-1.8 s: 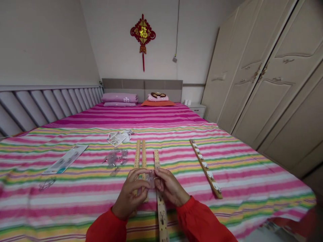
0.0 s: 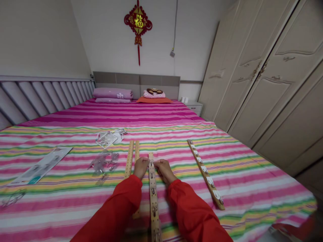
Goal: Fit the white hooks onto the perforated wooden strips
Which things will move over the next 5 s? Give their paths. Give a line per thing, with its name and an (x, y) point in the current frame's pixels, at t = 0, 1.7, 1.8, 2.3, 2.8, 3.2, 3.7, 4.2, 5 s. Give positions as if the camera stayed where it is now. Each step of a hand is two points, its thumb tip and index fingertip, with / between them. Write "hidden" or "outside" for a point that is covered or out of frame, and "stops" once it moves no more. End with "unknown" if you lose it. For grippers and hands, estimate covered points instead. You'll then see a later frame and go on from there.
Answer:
clear adhesive hook: hidden hidden hidden hidden (98, 167) (98, 172) (109, 177) (137, 185) (148, 181)
left hand: (150, 160)/(149, 162) (153, 164)/(154, 163) (153, 164)/(154, 163) (155, 164)/(156, 159) (102, 174)/(103, 172) (106, 177)/(104, 181) (109, 179)/(110, 177) (134, 192)/(133, 190) (147, 182)/(144, 180)
right hand: (154, 163)/(157, 165) (151, 164)/(148, 161) (152, 164)/(149, 159) (155, 163)/(153, 158) (156, 162)/(156, 158) (159, 164)/(157, 163) (152, 166)/(152, 168) (143, 177)/(146, 181) (152, 174)/(153, 179)

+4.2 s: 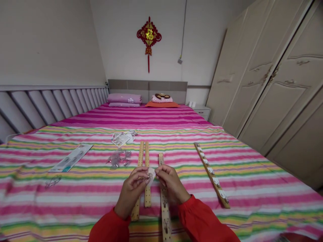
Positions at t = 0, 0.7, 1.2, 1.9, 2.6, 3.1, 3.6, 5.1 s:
clear adhesive hook: (151, 175) (159, 174) (161, 155) (161, 154) (161, 155) stops
left hand: (149, 179)/(148, 179) (158, 174)/(156, 174) (161, 154)/(159, 154) (160, 153)/(159, 154) (160, 155)/(160, 155) (163, 155)/(161, 154) (163, 153)/(163, 154) (164, 156)/(163, 157)
right hand: (155, 169)/(157, 173) (162, 168)/(163, 173) (163, 154)/(163, 155) (163, 153)/(162, 153) (163, 154)/(162, 154) (162, 155)/(163, 153) stops

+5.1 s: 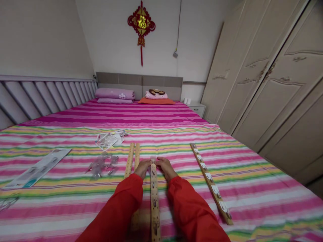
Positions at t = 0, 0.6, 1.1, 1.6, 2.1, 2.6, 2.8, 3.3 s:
left hand: (156, 161)/(155, 162) (150, 163)/(148, 167) (152, 167)/(149, 166) stops

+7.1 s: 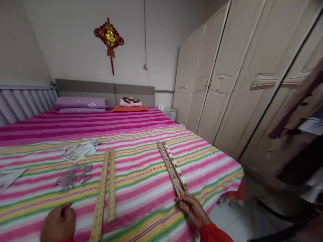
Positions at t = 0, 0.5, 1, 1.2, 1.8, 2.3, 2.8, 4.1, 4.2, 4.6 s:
short perforated wooden strip: (112, 184) (112, 184) (109, 186) (112, 189) (118, 189) stops
clear adhesive hook: hidden hidden hidden hidden hidden hidden (77, 182) (124, 219) (124, 219) (129, 212)
right hand: (180, 196)/(179, 194) (137, 220)/(135, 228) (112, 210)/(113, 223) (118, 217)/(119, 227) (135, 216)/(132, 231) (139, 218)/(135, 228) (141, 221)/(139, 230) (127, 218)/(128, 224) (128, 214)/(130, 221) (131, 206)/(135, 211)

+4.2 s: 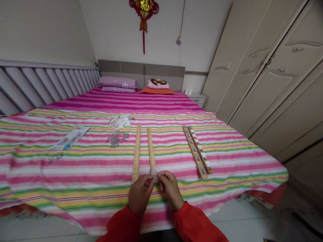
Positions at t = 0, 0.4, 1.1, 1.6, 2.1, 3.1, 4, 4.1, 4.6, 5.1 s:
left hand: (154, 180)/(153, 179) (150, 177)/(151, 180) (154, 172)/(154, 177) (154, 173)/(153, 177) (154, 173)/(154, 177) (157, 167)/(157, 174) (159, 168)/(156, 174) (159, 168)/(155, 174) (154, 165)/(155, 172) (148, 177)/(151, 181)
right hand: (159, 172)/(159, 177) (160, 168)/(162, 172) (157, 170)/(159, 173) (156, 170)/(159, 174) (156, 170)/(159, 176) (156, 177)/(158, 182) (154, 181)/(156, 183) (154, 181)/(156, 183) (153, 180)/(155, 182) (154, 177)/(154, 181)

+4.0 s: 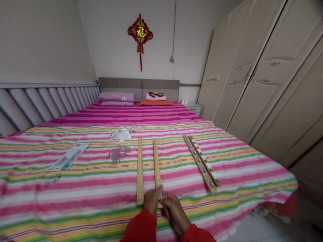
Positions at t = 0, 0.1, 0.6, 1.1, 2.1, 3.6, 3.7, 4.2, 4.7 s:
clear adhesive hook: hidden hidden hidden hidden (127, 144) (161, 185) (161, 183) (161, 175) (157, 179)
left hand: (165, 184)/(163, 192) (165, 184)/(162, 192) (160, 181)/(162, 189) (155, 195)/(158, 200) (133, 145)/(131, 143) (160, 185)/(161, 193) (160, 185)/(159, 186) (151, 181)/(153, 178) (149, 184)/(155, 180)

